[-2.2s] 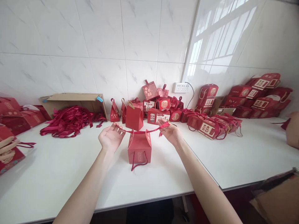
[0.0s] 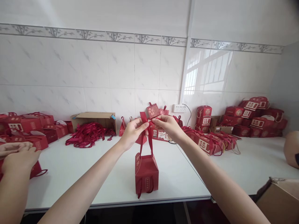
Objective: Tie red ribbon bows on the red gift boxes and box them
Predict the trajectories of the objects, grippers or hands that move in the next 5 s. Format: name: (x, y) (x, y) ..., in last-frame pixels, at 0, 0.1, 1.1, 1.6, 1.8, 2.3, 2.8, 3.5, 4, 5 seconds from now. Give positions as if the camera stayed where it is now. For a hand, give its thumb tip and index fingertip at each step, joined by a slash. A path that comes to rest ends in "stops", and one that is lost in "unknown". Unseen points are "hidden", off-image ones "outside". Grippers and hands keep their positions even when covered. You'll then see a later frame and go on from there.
red satin ribbon: (149, 126) (148, 126) (148, 131) (151, 139) (150, 151) (150, 161) (151, 163) stops
left hand: (150, 123)/(150, 124) (149, 122)/(148, 123) (152, 128)/(149, 128) (134, 136)/(132, 138) (123, 147)/(120, 148) (115, 162)/(113, 162) (142, 165)/(139, 172) (140, 166)/(138, 167) (139, 169)/(133, 174) (138, 164)/(138, 163)
right hand: (151, 118)/(152, 122) (151, 121)/(152, 125) (150, 131)/(147, 133) (166, 130)/(171, 122) (179, 144)/(185, 138) (190, 169)/(193, 162) (161, 158)/(161, 167) (161, 162)/(166, 164) (160, 162)/(163, 164) (163, 158)/(165, 162)

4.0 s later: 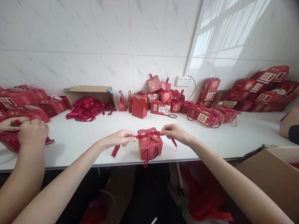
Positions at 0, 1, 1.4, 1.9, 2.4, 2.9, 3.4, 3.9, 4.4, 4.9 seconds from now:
left hand: (139, 139)/(132, 143) (137, 134)/(137, 134) (140, 139)/(139, 140) (145, 127)/(147, 130) (148, 124)/(148, 124) (146, 134)/(147, 134) (149, 129)/(148, 134) (147, 128)/(144, 134) stops
right hand: (159, 132)/(162, 134) (162, 129)/(164, 133) (148, 127)/(150, 132) (147, 130)/(145, 127) (146, 133)/(151, 128) (148, 130)/(153, 130) (150, 130)/(153, 131) (152, 135)/(150, 137) (150, 137)/(149, 136) (151, 136)/(151, 139)

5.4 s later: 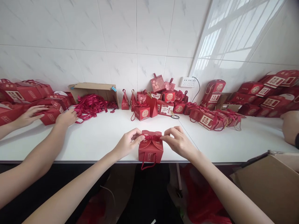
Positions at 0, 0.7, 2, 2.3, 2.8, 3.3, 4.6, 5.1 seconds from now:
left hand: (144, 135)/(142, 139) (144, 139)/(141, 142) (143, 140)/(147, 138) (149, 137)/(151, 136) (150, 136)/(151, 136) (151, 134)/(151, 133) (142, 132)/(140, 133) (149, 138)/(150, 138)
right hand: (165, 137)/(161, 139) (155, 134)/(159, 145) (146, 132)/(148, 135) (147, 129)/(146, 133) (159, 139)/(166, 146) (158, 129)/(162, 133) (163, 126)/(166, 129) (146, 133)/(145, 135)

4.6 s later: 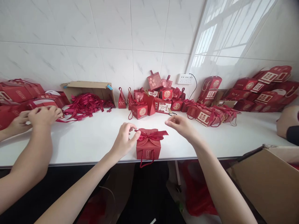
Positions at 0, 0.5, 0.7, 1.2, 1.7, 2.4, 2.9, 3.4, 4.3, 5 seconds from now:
red gift box with cord handles: (149, 147) (149, 147) (149, 147) (149, 147) (149, 147) (149, 147) (150, 148) (153, 140) stops
red satin ribbon: (149, 136) (153, 136) (153, 136) (149, 135) (147, 134) (149, 137) (149, 138) (155, 131) (144, 133) (155, 130)
left hand: (139, 131)/(138, 132) (146, 136)/(148, 137) (147, 137)/(148, 138) (146, 137)/(148, 138) (142, 134)/(139, 139) (140, 133)/(137, 140) (140, 130)/(141, 134) (143, 147)/(141, 151) (145, 127)/(151, 129) (149, 126)/(154, 129)
right hand: (161, 124)/(164, 127) (143, 132)/(142, 134) (143, 130)/(142, 133) (140, 123)/(140, 124) (150, 137)/(158, 142) (162, 137)/(160, 141) (160, 126)/(161, 132) (169, 136)/(173, 121) (148, 138)/(146, 130) (160, 140)/(159, 142)

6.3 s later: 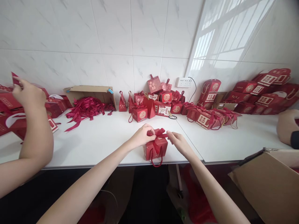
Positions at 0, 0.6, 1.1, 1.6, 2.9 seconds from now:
red gift box with cord handles: (155, 147) (155, 147) (154, 146) (153, 147) (183, 141)
red satin ribbon: (157, 136) (158, 135) (153, 135) (152, 137) (185, 152)
left hand: (155, 137)/(154, 137) (155, 134)/(153, 134) (147, 130)/(143, 134) (145, 133)/(141, 136) (176, 157)/(174, 159)
right hand: (168, 132)/(171, 140) (173, 132)/(178, 142) (158, 129)/(162, 134) (160, 132)/(164, 138) (184, 151)/(205, 137)

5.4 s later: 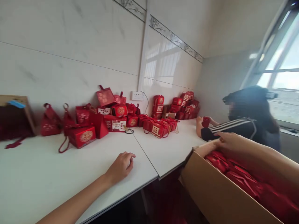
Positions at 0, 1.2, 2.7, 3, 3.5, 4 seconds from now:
red gift box with gold emblem and bow: (82, 136) (87, 155) (92, 150) (91, 149) (89, 149) (90, 141)
left hand: (131, 161)/(135, 159) (70, 143)/(80, 144) (79, 146)/(77, 152) (76, 146)/(75, 151) (73, 144)/(75, 148) (82, 151)/(77, 157)

